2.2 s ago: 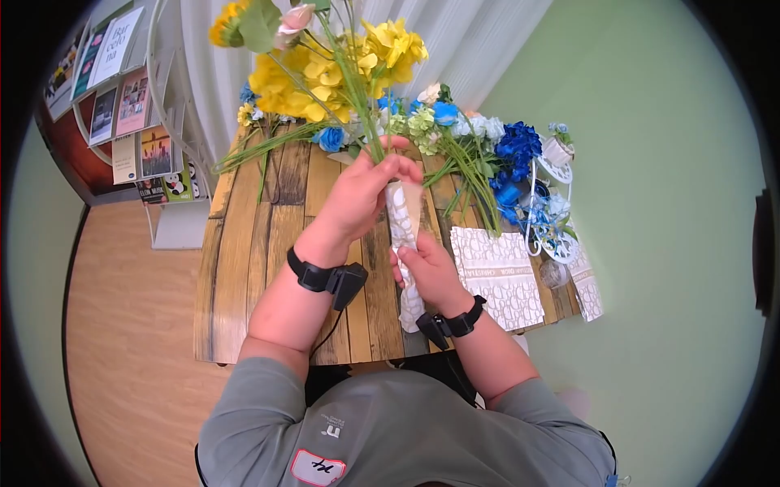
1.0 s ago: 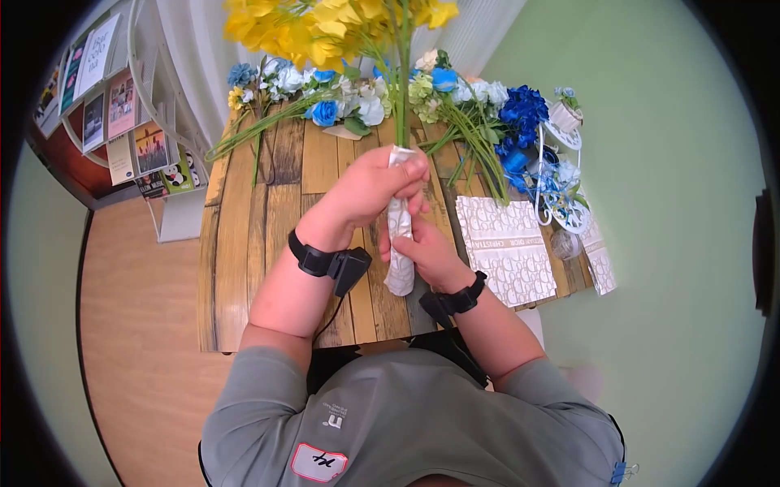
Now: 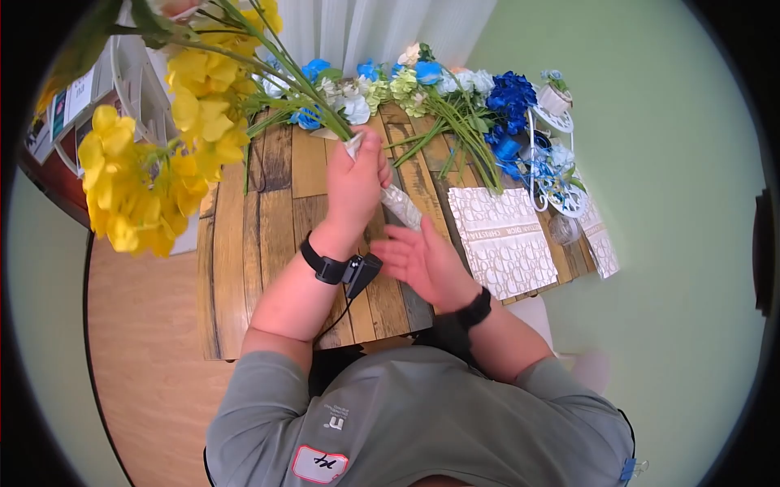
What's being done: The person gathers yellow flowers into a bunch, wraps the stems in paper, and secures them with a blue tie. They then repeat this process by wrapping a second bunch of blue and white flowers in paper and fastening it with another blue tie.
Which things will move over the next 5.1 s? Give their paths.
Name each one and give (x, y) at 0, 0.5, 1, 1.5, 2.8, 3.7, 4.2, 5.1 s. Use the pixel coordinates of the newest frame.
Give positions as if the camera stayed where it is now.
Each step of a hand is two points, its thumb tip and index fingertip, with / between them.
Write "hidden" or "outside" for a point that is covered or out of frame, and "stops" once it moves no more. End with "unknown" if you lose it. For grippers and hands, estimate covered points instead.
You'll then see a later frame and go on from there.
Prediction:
bunch of yellow flowers: (225, 103) (319, 82) (355, 78) (384, 63) (299, 101) (288, 118) (281, 137) (313, 130)
white patterned wrapping paper: (392, 195) (409, 188) (411, 189) (390, 179) (340, 219) (342, 223) (342, 231) (356, 230)
left hand: (375, 132)/(380, 141) (407, 153)/(411, 164) (416, 168)/(423, 166) (375, 178)/(386, 175) (349, 192)/(355, 190) (331, 173)/(346, 187) (333, 175)/(339, 191) (354, 188)/(353, 193)
right hand: (417, 218)/(386, 231) (414, 197)/(399, 196) (397, 217)/(393, 214) (369, 199)/(372, 204) (337, 243)/(338, 246) (340, 242)/(339, 244) (396, 250)/(396, 231) (559, 144)/(559, 146)

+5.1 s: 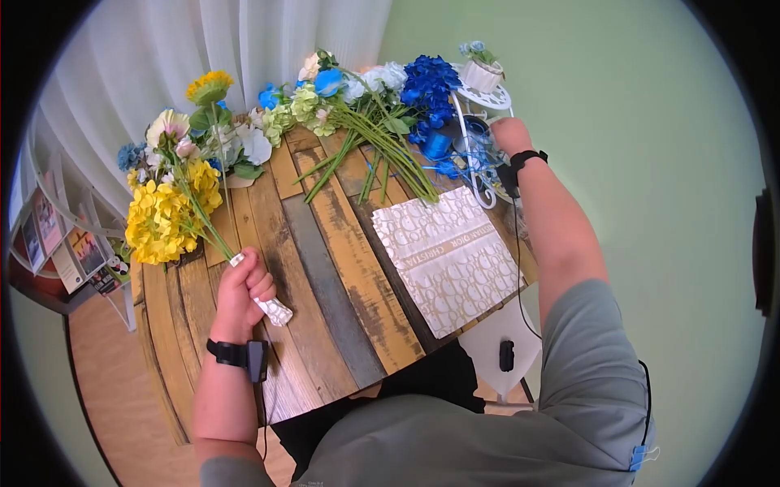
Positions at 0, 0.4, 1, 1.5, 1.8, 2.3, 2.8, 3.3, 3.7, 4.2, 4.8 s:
bunch of yellow flowers: (189, 201) (181, 210) (198, 193) (182, 220) (174, 236) (166, 239) (176, 227) (187, 216) (158, 217) (150, 222) (148, 215)
white patterned wrapping paper: (264, 300) (263, 307) (264, 293) (265, 305) (260, 303) (258, 297) (257, 293) (261, 285) (256, 291) (261, 289) (257, 270)
thin blue ribbon tie: hidden hidden (478, 134) (438, 97) (395, 350) (318, 299) (281, 302) (272, 313) (263, 322) (272, 318) (273, 313)
left hand: (250, 253)/(250, 258) (248, 258)/(251, 261) (255, 252)/(255, 251) (253, 260)/(256, 255) (243, 262)/(248, 255) (244, 264)/(242, 251) (247, 257)/(243, 248) (255, 254)/(251, 249) (248, 256)/(248, 253) (252, 254)/(252, 252) (255, 260)/(259, 238)
right hand: (496, 125)/(496, 128) (497, 136)/(496, 138) (485, 115)/(486, 116) (476, 84)/(477, 100) (359, 296)/(369, 300) (274, 305)/(281, 314) (271, 288)/(284, 296) (267, 303)/(271, 307) (265, 315)/(266, 312) (267, 315)/(274, 297) (272, 292)/(277, 290)

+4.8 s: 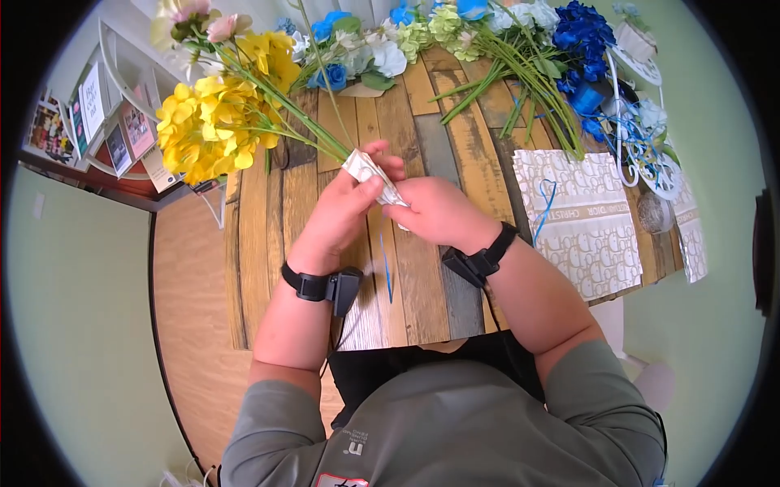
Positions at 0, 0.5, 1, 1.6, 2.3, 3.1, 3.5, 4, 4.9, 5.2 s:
bunch of yellow flowers: (250, 107) (288, 114) (281, 117) (281, 121) (282, 131) (283, 130) (252, 147) (261, 127) (239, 131) (203, 216)
white patterned wrapping paper: (377, 183) (388, 178) (390, 180) (385, 180) (392, 192) (393, 191) (374, 177) (380, 191) (384, 188) (354, 174)
thin blue ribbon tie: (384, 234) (406, 207) (405, 235) (389, 214) (408, 188) (413, 178) (371, 188) (389, 197) (400, 199) (370, 177)
left hand: (378, 169)/(386, 147) (410, 190)/(405, 203) (412, 213)/(421, 201) (404, 181)/(398, 194) (394, 175)/(392, 182) (395, 172)/(392, 180) (365, 154)/(368, 166) (384, 171)/(382, 177) (393, 172)/(389, 178) (356, 159)/(354, 168)
right hand: (389, 211)/(394, 210) (406, 199)/(409, 201) (407, 199)/(415, 206) (408, 203)/(413, 202) (413, 187)/(421, 192) (435, 171)/(437, 179) (378, 223)/(375, 214) (417, 177)/(415, 188) (422, 172)/(421, 187) (378, 217)/(380, 227)

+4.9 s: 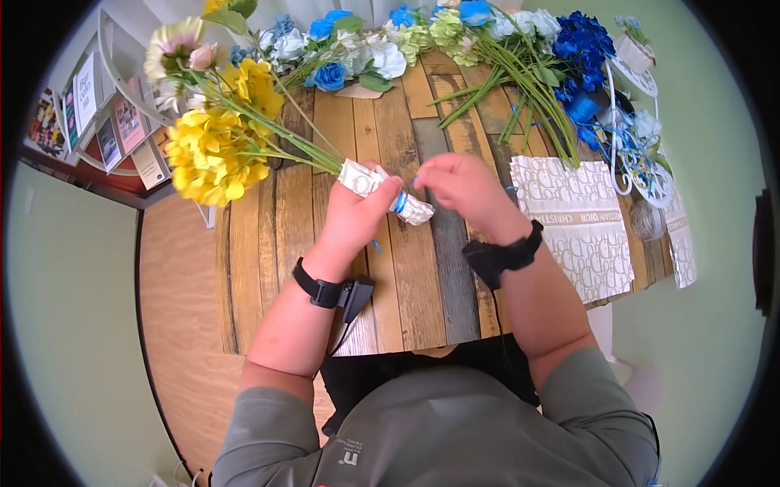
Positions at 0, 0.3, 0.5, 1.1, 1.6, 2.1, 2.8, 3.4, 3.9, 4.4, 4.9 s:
bunch of yellow flowers: (238, 128) (199, 216) (228, 185) (217, 217) (217, 148) (219, 169) (216, 208) (246, 107) (224, 207) (200, 231) (228, 151)
white patterned wrapping paper: (385, 192) (355, 178) (360, 188) (356, 180) (370, 182) (368, 194) (360, 179) (380, 194) (357, 196) (365, 198) (392, 218)
thin blue ribbon tie: (401, 203) (371, 181) (374, 192) (374, 182) (394, 191) (385, 198) (376, 181) (395, 207) (378, 197) (385, 209) (410, 241)
left hand: (394, 176)/(390, 182) (357, 162)/(356, 171) (357, 166)/(355, 174) (352, 160)/(351, 171) (387, 169)/(382, 180) (370, 174)/(368, 182) (361, 165)/(360, 175) (394, 183)/(386, 187) (355, 174)/(352, 186) (369, 180)/(365, 189) (405, 205)/(399, 207)
right hand: (424, 177)/(422, 192) (378, 221)/(379, 231) (397, 186)/(389, 195) (382, 211)/(377, 217) (407, 191)/(404, 193) (399, 189)/(395, 201) (375, 220)/(373, 229) (404, 195)/(401, 208) (401, 219)/(395, 232) (378, 274)/(387, 279) (417, 226)/(424, 234)

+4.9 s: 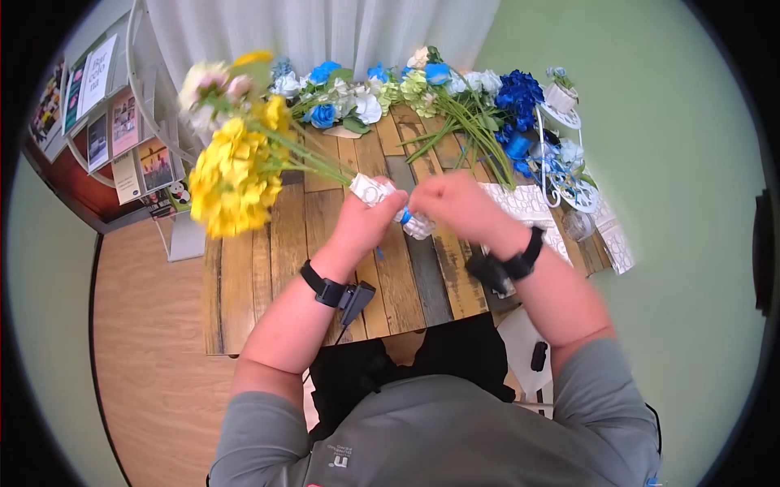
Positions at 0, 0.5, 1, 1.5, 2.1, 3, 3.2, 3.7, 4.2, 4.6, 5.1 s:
bunch of yellow flowers: (253, 152) (275, 153) (287, 140) (351, 125) (345, 133) stops
white patterned wrapping paper: (390, 205) (395, 213) (388, 214) (382, 232) (376, 222) stops
thin blue ribbon tie: (406, 217) (408, 220) (397, 225) (381, 245) (380, 245) (371, 230) (365, 227) (377, 224) (375, 223) (378, 217) (381, 215)
left hand: (401, 194)/(396, 196) (402, 194)/(399, 202) (400, 204)/(396, 207) (391, 229)/(380, 232) (385, 230)/(373, 238) (367, 222)/(370, 223) (348, 243)/(347, 247) (377, 217)/(369, 215) (360, 201)/(366, 201) (377, 223)/(377, 219) (378, 217)/(375, 216)
right hand: (414, 200)/(416, 210) (417, 209)/(409, 217) (409, 217)/(411, 220) (394, 244)/(396, 248) (393, 250)/(389, 247) (376, 233)/(371, 228) (373, 230)/(369, 228) (375, 229)/(372, 228) (376, 224)/(371, 227) (383, 212)/(375, 214) (386, 207)/(378, 209)

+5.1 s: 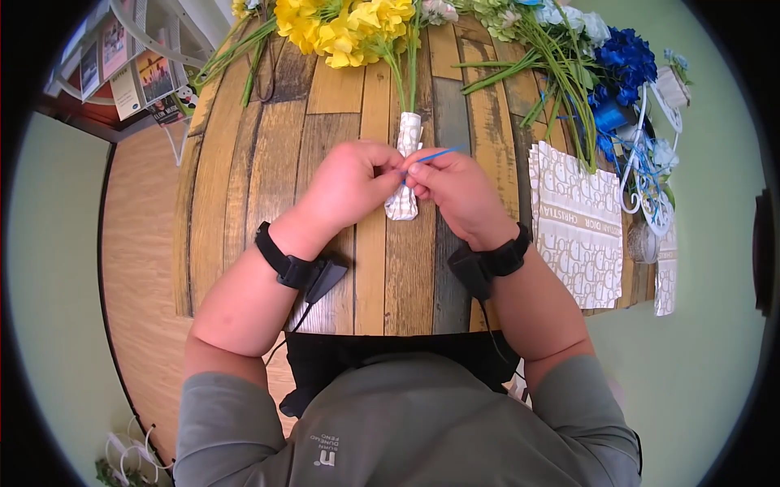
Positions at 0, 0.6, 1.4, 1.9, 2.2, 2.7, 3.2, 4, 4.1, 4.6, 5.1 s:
thin blue ribbon tie: (406, 172) (405, 179) (401, 190) (408, 189) (406, 188) (409, 172) (403, 181) (394, 189) (392, 191) (409, 173) (410, 183)
left hand: (400, 174)/(397, 171) (402, 186)/(398, 190) (394, 172)/(394, 188) (402, 187)/(398, 190) (402, 182)/(393, 187) (404, 174)/(398, 168) (399, 177)/(395, 172) (367, 204)/(362, 198) (363, 204)/(356, 201) (382, 144)/(388, 151) (394, 158)/(389, 167)
right hand: (415, 163)/(403, 163) (402, 179)/(393, 177) (407, 174)/(398, 177) (407, 176)/(398, 178) (405, 176)/(397, 174) (407, 171)/(399, 169) (405, 172)/(397, 169) (410, 174)/(404, 171) (410, 175)/(406, 172) (448, 151)/(425, 158) (438, 151)/(434, 168)

